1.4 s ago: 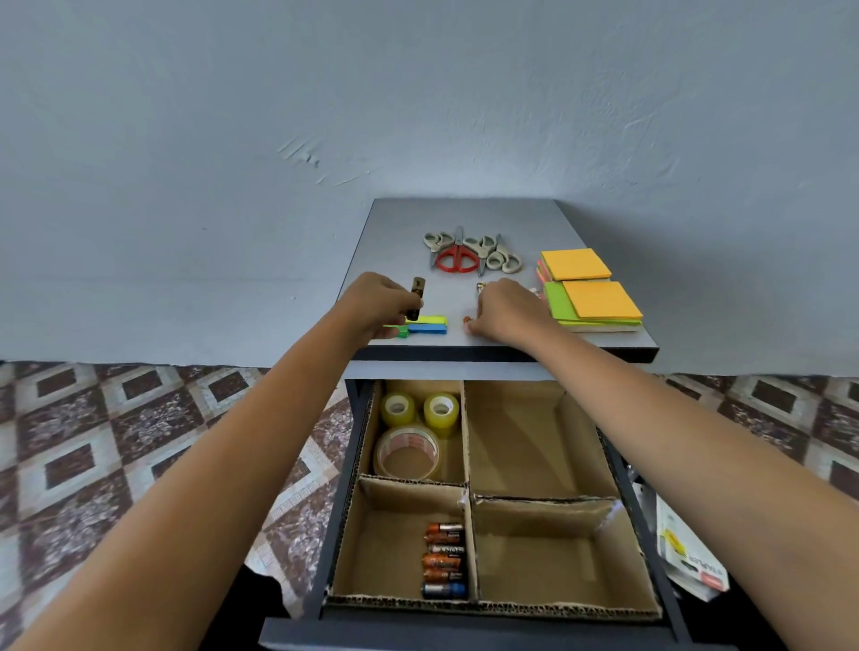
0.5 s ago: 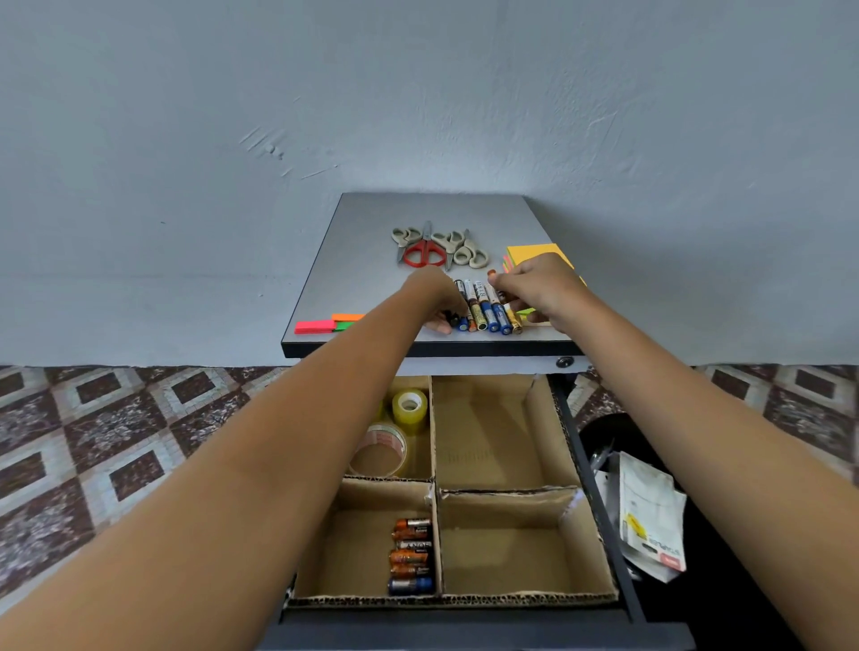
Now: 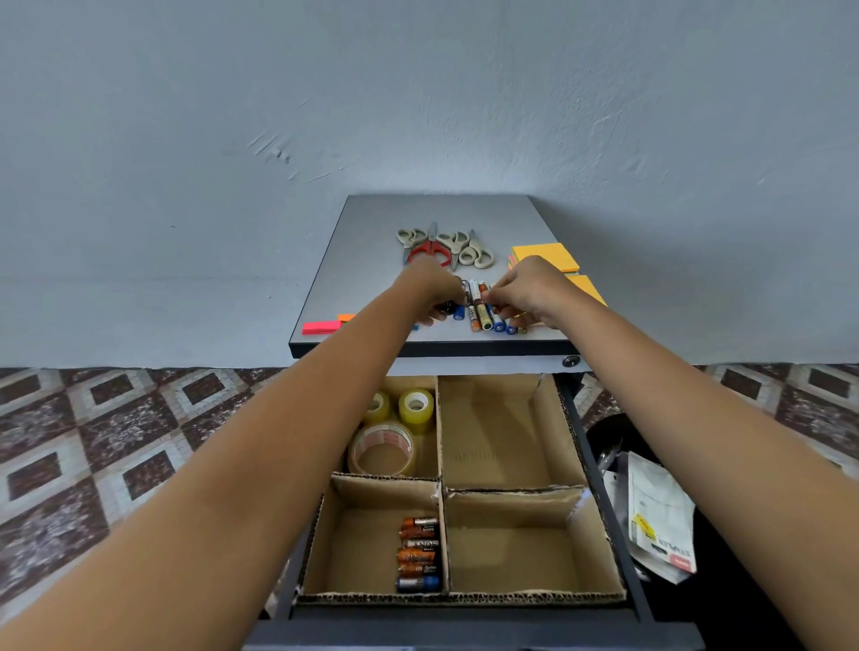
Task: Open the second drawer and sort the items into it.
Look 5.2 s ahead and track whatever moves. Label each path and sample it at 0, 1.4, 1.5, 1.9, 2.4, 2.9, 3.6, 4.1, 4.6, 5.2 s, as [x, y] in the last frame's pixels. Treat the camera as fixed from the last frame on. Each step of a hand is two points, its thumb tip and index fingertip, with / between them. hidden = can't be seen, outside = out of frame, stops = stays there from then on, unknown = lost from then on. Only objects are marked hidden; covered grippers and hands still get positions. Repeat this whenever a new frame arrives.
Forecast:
black-copper and blue battery pair: [454, 309] [391, 487] [389, 512] [383, 572] [379, 591] [378, 593] [383, 592] [374, 589] stops
orange and silver battery pair: [489, 298] [453, 401] [453, 428] [463, 463] [464, 462] [464, 462] [447, 469] [377, 523] [372, 566] [374, 570]
left hand: [461, 295]/[450, 296] [399, 489]/[388, 488] [396, 518]/[395, 507] [384, 578]/[376, 571] [378, 582]/[390, 576] [375, 574]/[373, 576] [377, 579]/[378, 572] [334, 454]/[341, 442] [339, 453]/[322, 423] [338, 452]/[321, 420]
right hand: [482, 297]/[491, 304] [445, 397]/[445, 406] [448, 424]/[446, 435] [456, 458]/[456, 464] [458, 458]/[458, 459] [458, 458]/[457, 459] [441, 465]/[440, 469] [373, 530]/[379, 531] [364, 571]/[385, 563] [380, 554]/[389, 553]

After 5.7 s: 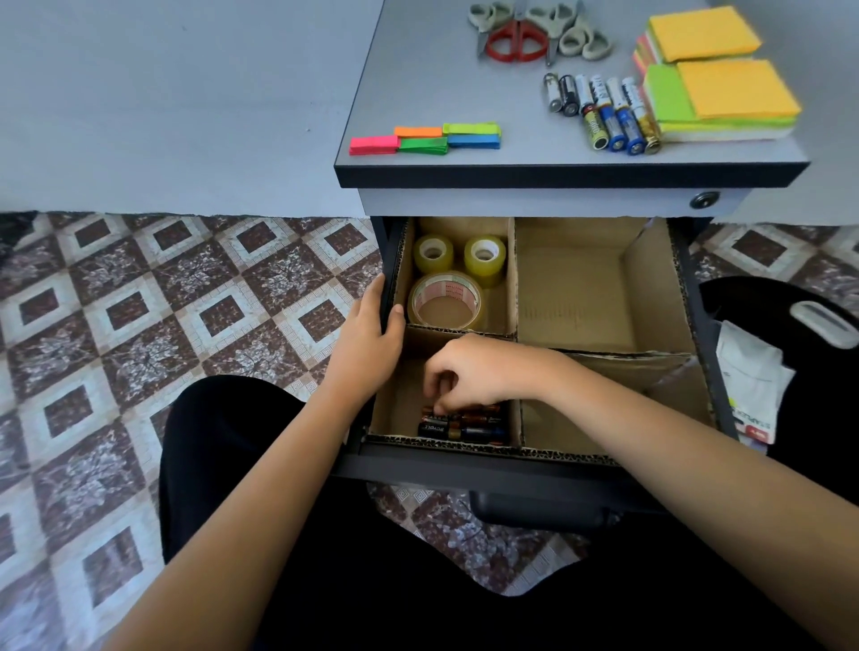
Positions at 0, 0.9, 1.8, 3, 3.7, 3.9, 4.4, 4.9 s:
silver and white battery pair: [562, 91] [562, 91] [531, 79] [571, 93] [575, 99] [565, 74] [512, 55] [498, 63]
black and yellow-green battery pair: [582, 113] [582, 113] [582, 113] [665, 13] [652, 71] [612, 112] [582, 118] [576, 111]
left hand: [399, 302]/[378, 270] [568, 93]/[567, 93] [536, 72]/[532, 60] [587, 88]/[573, 71] [587, 82]/[570, 85] [575, 67]/[572, 63] [517, 57]/[511, 58] [504, 65]/[499, 69]
right hand: [430, 408]/[425, 397] [653, 95]/[642, 98] [612, 61]/[599, 80] [646, 3]/[672, 9] [629, 70]/[649, 70] [607, 97]/[618, 104] [575, 108]/[606, 93] [569, 108]/[585, 106]

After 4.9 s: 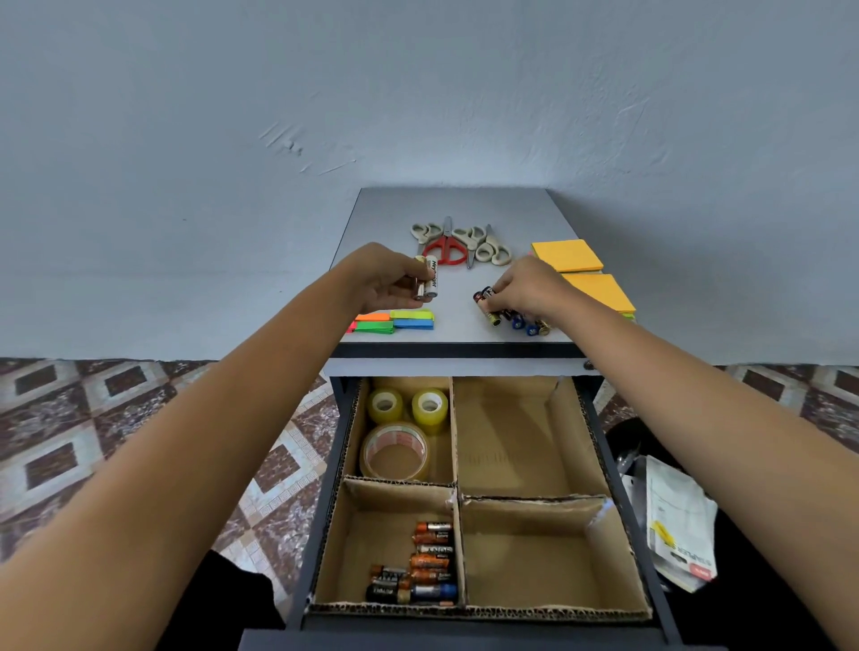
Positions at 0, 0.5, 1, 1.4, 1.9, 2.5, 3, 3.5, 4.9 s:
silver and white battery pair: [427, 278] [427, 409] [404, 542] [398, 551] [396, 553] stops
black and yellow-green battery pair: [487, 305] [484, 362] [485, 492] [483, 501] [482, 505] [468, 513] [391, 522] [391, 528] [389, 532]
left hand: [432, 279]/[428, 281] [429, 408]/[433, 409] [396, 548]/[395, 537] [386, 545]/[382, 548] [389, 534]/[399, 533] [386, 499]/[394, 489] [351, 451]/[337, 421] stops
right hand: [481, 304]/[494, 300] [475, 359]/[476, 349] [480, 492]/[474, 476] [479, 500]/[476, 479] [479, 503]/[472, 479] [465, 515]/[458, 491] [383, 524]/[373, 508] [393, 525]/[389, 524] [396, 513]/[377, 514]

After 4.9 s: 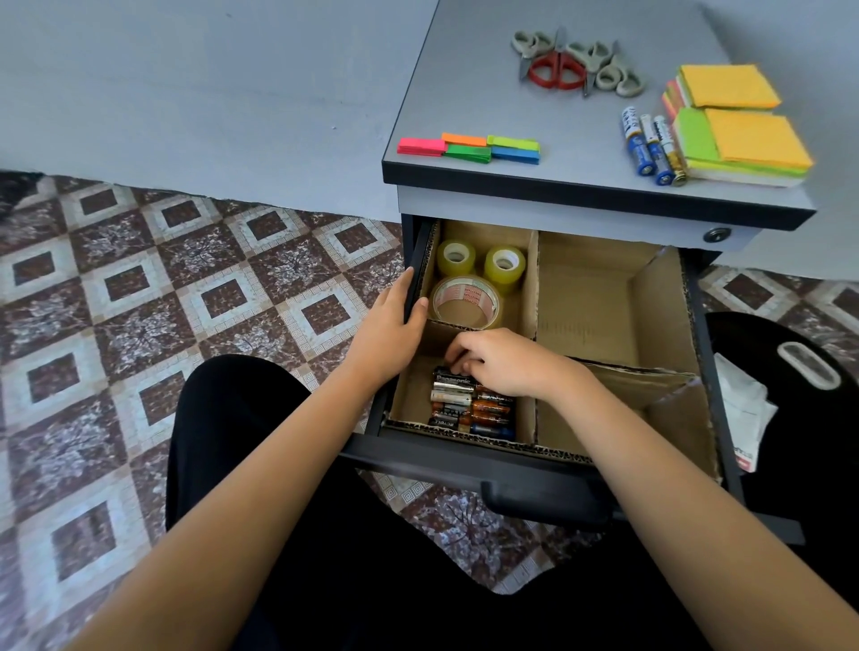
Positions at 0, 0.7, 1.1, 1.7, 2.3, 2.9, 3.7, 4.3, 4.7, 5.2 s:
left hand: [425, 294]/[411, 260] [424, 294]/[410, 260] [424, 295]/[410, 261] [424, 295]/[410, 261] [424, 296]/[410, 260] [423, 295]/[409, 261] [424, 296]/[409, 262] [424, 296]/[410, 262] [420, 287]/[413, 260] [581, 174]/[585, 167]
right hand: [465, 359]/[444, 358] [471, 386]/[450, 390] [474, 371]/[442, 369] [470, 369]/[443, 363] [471, 362]/[447, 362] [478, 369]/[435, 369] [462, 376]/[425, 372] [466, 395]/[419, 379] [480, 346]/[459, 330] [659, 182]/[645, 180]

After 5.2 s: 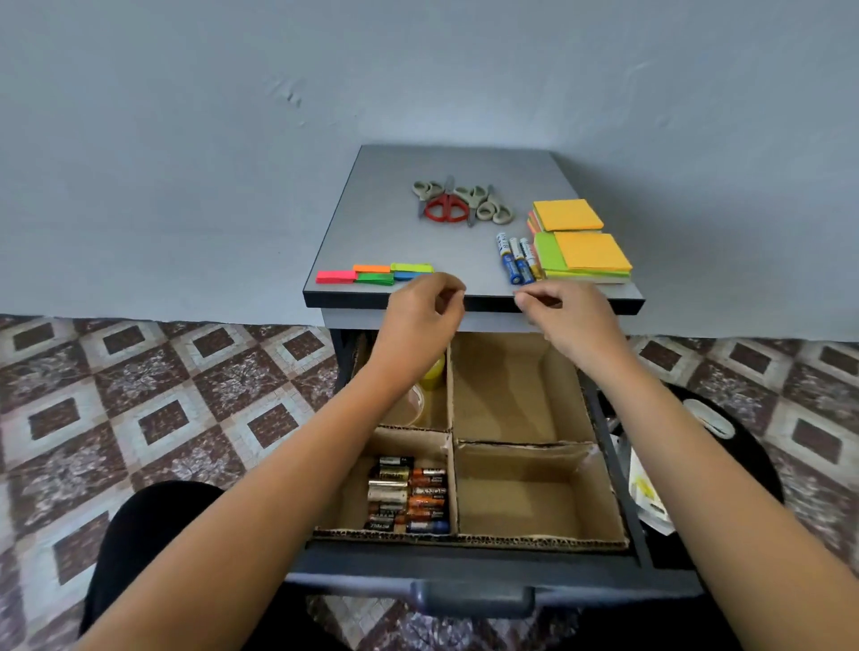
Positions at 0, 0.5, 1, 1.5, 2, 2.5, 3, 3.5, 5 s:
blue and white battery pair: [509, 259] [509, 259] [504, 259] [459, 231] [489, 272] [486, 276] [478, 252] [460, 261] [360, 524]
blue and white battery pair: [522, 262] [522, 262] [522, 262] [521, 268] [541, 225] [530, 268] [527, 277] [520, 263] [446, 410]
left hand: [457, 291]/[462, 284] [497, 237]/[495, 238] [500, 242]/[497, 239] [470, 224]/[466, 227] [499, 264]/[489, 260] [498, 266]/[487, 261] [486, 247]/[477, 253] [468, 258]/[459, 262] [365, 504]/[370, 510]
right hand: [517, 291]/[510, 289] [582, 253]/[569, 262] [550, 217]/[550, 233] [502, 242]/[514, 233] [530, 218]/[544, 228] [517, 257]/[542, 258] [514, 269]/[534, 258] [512, 258]/[541, 254] [434, 405]/[436, 418]

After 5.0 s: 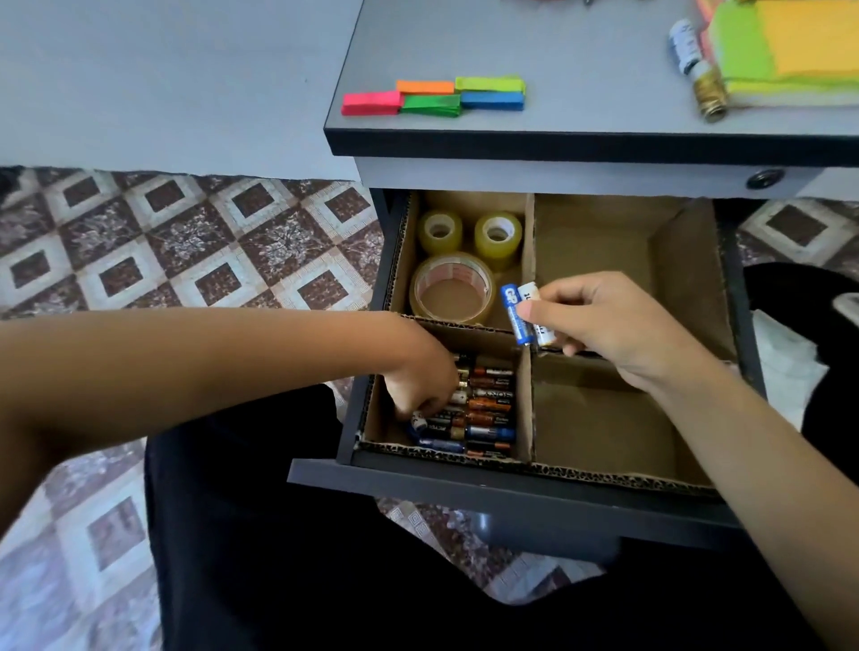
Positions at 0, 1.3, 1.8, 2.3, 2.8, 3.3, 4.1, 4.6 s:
blue and white battery pair: [526, 314] [523, 317] [459, 355] [408, 375] stops
left hand: [418, 407]/[424, 409] [419, 379]/[411, 396] [369, 269]/[389, 260] [388, 292]/[383, 253] [389, 293]/[383, 254] [390, 294]/[384, 254] [474, 156]/[485, 122] outside
right hand: [510, 306]/[513, 324] [508, 309]/[508, 328] [443, 350]/[445, 358] [400, 362]/[407, 377] [418, 366]/[423, 373] [413, 365]/[426, 373] [592, 147]/[585, 153] outside

